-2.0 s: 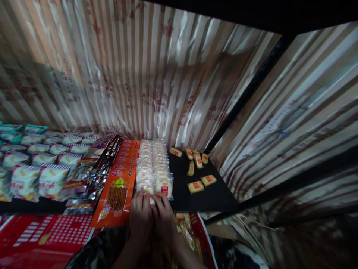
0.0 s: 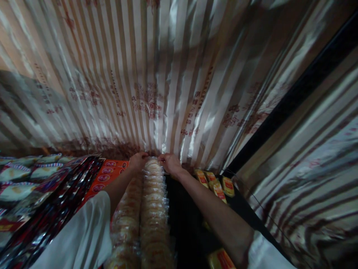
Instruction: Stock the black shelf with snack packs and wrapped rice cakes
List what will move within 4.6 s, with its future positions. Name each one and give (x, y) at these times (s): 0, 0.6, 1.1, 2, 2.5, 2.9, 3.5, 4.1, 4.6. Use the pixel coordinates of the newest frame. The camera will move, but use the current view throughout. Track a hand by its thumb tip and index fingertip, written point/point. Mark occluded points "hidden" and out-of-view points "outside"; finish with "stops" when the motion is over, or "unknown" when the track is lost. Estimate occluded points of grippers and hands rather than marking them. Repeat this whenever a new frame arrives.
left hand: (146, 158)/(148, 156) (146, 160)/(148, 158) (146, 160)/(147, 160) (145, 164)/(146, 164) (145, 168)/(146, 169) (144, 168)/(145, 169) (143, 172)/(145, 173) (146, 177)/(145, 176) (143, 178)/(145, 179)
right hand: (161, 162)/(158, 161) (160, 159)/(158, 161) (161, 166)/(160, 167) (161, 172)/(161, 173) (162, 168)/(162, 168) (161, 179)/(160, 179) (163, 178)/(164, 179) (162, 181)/(160, 182) (162, 191)/(163, 192)

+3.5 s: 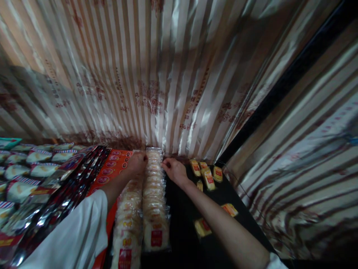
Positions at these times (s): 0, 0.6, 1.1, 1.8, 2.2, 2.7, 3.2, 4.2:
left hand: (145, 160)/(146, 161) (147, 163)/(147, 163) (145, 164)/(146, 165) (147, 168)/(147, 169) (148, 170)/(148, 170) (146, 174)/(148, 177) (146, 179)/(147, 181) (146, 184)/(147, 183)
right hand: (162, 164)/(163, 165) (161, 167)/(160, 168) (161, 174)/(161, 175) (160, 178)/(162, 181) (161, 175)/(161, 178) (161, 185)/(162, 187) (163, 180)/(164, 181) (162, 192)/(165, 195)

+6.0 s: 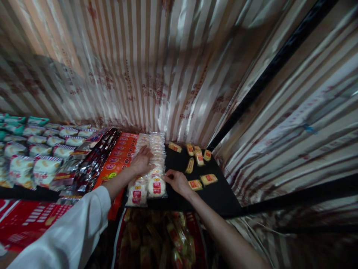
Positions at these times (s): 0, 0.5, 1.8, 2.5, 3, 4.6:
left hand: (153, 167)/(153, 157) (153, 177)/(156, 169) (141, 192)/(140, 177) (151, 187)/(143, 172) (151, 188)/(142, 172) (146, 184)/(137, 170)
right hand: (163, 176)/(164, 178) (167, 172)/(166, 174) (162, 174)/(164, 169) (159, 176)/(163, 169) (166, 172)/(168, 167) (160, 174)/(166, 166)

